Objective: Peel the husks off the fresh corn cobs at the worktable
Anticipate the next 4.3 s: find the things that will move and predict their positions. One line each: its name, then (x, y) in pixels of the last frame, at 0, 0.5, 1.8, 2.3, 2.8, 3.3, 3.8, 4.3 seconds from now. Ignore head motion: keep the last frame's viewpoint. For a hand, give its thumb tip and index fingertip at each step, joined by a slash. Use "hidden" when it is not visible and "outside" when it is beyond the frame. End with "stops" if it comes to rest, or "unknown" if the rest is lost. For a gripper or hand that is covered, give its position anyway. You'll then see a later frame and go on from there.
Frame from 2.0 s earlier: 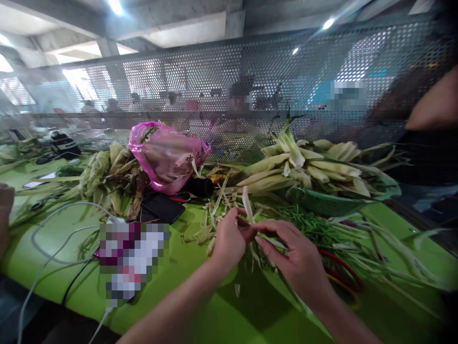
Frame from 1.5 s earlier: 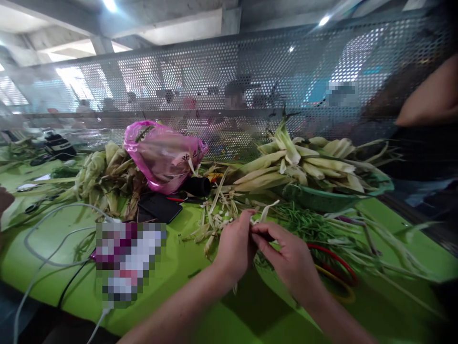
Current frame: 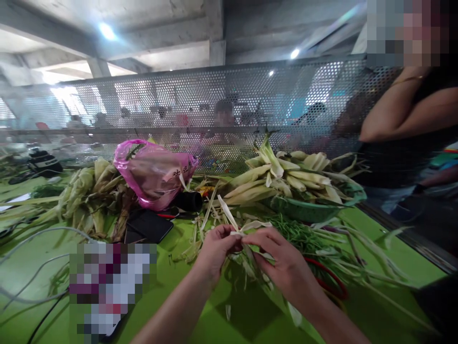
small pale corn husk bundle: (240, 236) (249, 241) (246, 235) (243, 234) (250, 240) (253, 239) (256, 240) (248, 237)
left hand: (246, 234)/(239, 233) (252, 248)/(249, 242) (249, 233)/(244, 235) (245, 231)/(242, 238) (254, 239)/(247, 245) (262, 244)/(255, 249) (263, 244)/(255, 251) (249, 232)/(249, 239)
right hand: (258, 251)/(243, 242) (261, 242)/(255, 245) (252, 241)/(254, 241) (251, 245)/(247, 243) (257, 242)/(253, 241) (263, 242)/(257, 241) (262, 236)/(262, 240) (257, 235)/(252, 234)

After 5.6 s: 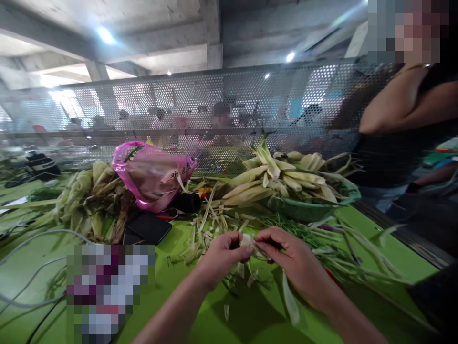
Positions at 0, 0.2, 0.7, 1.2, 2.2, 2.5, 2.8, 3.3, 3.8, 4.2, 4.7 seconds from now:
small pale corn husk bundle: (248, 244) (249, 245) (253, 253) (250, 251) (247, 254) (255, 257) (254, 249) (251, 242) (245, 234) (255, 245) (256, 252)
left hand: (258, 249)/(252, 249) (257, 252)/(252, 252) (257, 263)/(251, 263) (255, 262)/(252, 261) (257, 272)/(251, 274) (264, 270)/(268, 267) (261, 255)/(261, 255) (255, 244)/(251, 251) (245, 231)/(242, 242) (255, 245)/(251, 259) (258, 257)/(265, 263)
right hand: (258, 240)/(256, 245) (259, 243)/(256, 248) (259, 249)/(261, 258) (257, 245)/(253, 243) (248, 251)/(245, 256) (254, 241)/(249, 237) (258, 237)/(257, 239) (267, 229)/(262, 222) (260, 234)/(263, 245) (257, 235)/(256, 236) (259, 236)/(254, 224)

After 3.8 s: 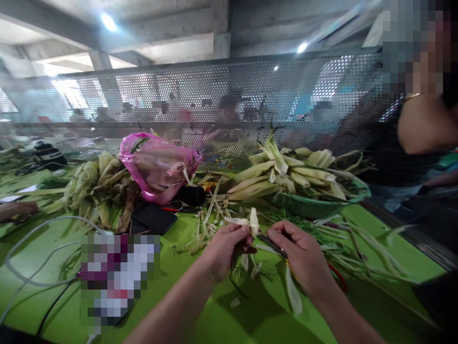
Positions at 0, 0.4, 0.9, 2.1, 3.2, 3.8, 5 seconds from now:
small pale corn husk bundle: (253, 227) (262, 239) (262, 246) (251, 231) (255, 231) (262, 241) (258, 240)
left hand: (254, 225)/(249, 236) (263, 238)/(257, 252) (264, 250)/(271, 256) (254, 226)/(255, 224) (255, 226)/(254, 239) (268, 240)/(274, 243) (279, 257)/(279, 264)
right hand: (268, 229)/(270, 239) (265, 229)/(263, 230) (266, 231)/(262, 218) (252, 236)/(255, 239) (262, 228)/(259, 229) (266, 228)/(261, 229) (260, 234)/(260, 234)

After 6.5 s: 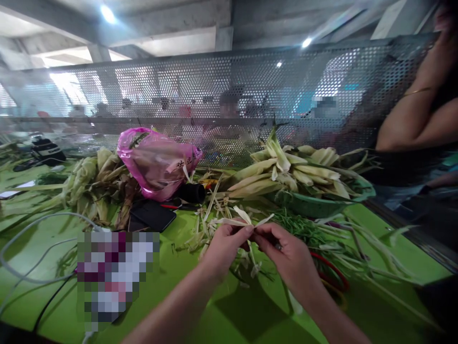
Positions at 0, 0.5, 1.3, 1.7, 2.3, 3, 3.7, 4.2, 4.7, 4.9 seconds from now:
small pale corn husk bundle: (251, 227) (251, 230) (259, 234) (255, 232) (254, 233) (251, 231) (251, 232) (254, 237) (252, 232) (244, 226)
left hand: (257, 226)/(254, 234) (253, 224)/(249, 237) (267, 240)/(267, 250) (262, 231)/(257, 238) (256, 230)/(250, 234) (252, 226)/(247, 233) (256, 226)/(249, 231) (261, 243)/(264, 244) (258, 229)/(251, 235) (249, 221)/(245, 228)
right hand: (254, 234)/(253, 237) (256, 234)/(255, 235) (261, 233)/(260, 236) (267, 222)/(262, 215) (263, 224)/(261, 228) (255, 234)/(257, 242) (251, 238)/(253, 242) (258, 231)/(253, 229) (266, 223)/(259, 219) (246, 236)/(252, 247)

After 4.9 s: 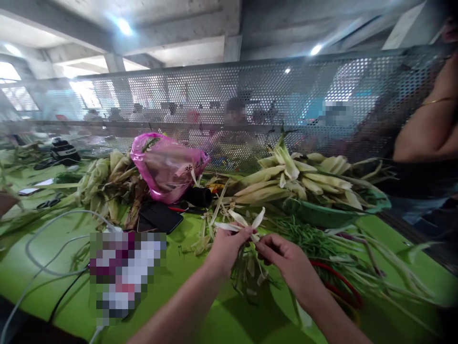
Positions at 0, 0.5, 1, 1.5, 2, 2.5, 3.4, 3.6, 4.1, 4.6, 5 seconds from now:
small pale corn husk bundle: (252, 231) (253, 240) (258, 236) (256, 233) (261, 236) (262, 235) (257, 235) (263, 238) (266, 240) (263, 239) (261, 240)
left hand: (257, 226)/(253, 233) (260, 250)/(256, 251) (264, 242)/(262, 239) (262, 228)/(256, 239) (265, 237)/(263, 245) (266, 238)/(263, 243) (259, 241)/(254, 250) (263, 250)/(260, 256) (270, 246)/(268, 248) (262, 242)/(259, 245) (262, 243)/(261, 245)
right hand: (254, 241)/(259, 253) (256, 251)/(251, 235) (271, 241)/(267, 240) (269, 245)/(261, 239) (269, 240)/(269, 241) (271, 238)/(271, 238) (267, 243)/(262, 239) (267, 241)/(270, 240) (270, 240)/(274, 241) (271, 243)/(271, 239) (270, 247)/(273, 247)

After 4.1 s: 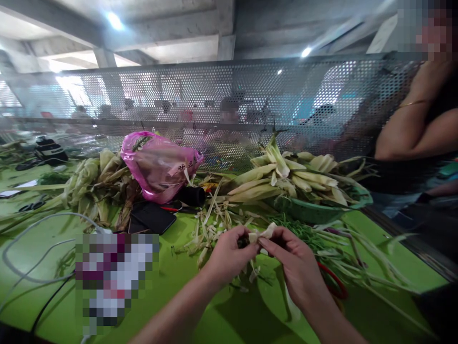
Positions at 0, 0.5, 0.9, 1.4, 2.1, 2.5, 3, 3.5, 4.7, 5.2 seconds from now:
left hand: (260, 244)/(259, 245) (253, 240)/(251, 243) (253, 241)/(253, 243) (256, 240)/(249, 237) (253, 230)/(247, 234) (254, 230)/(249, 236) (261, 238)/(256, 240) (261, 236)/(252, 239) (263, 243)/(252, 241) (264, 245)/(253, 243)
right hand: (261, 237)/(265, 238) (262, 240)/(262, 236) (260, 244)/(264, 244) (261, 236)/(261, 234) (264, 235)/(260, 243) (264, 238)/(261, 246) (262, 240)/(265, 249) (260, 238)/(260, 237) (266, 237)/(265, 241) (269, 232)/(267, 233)

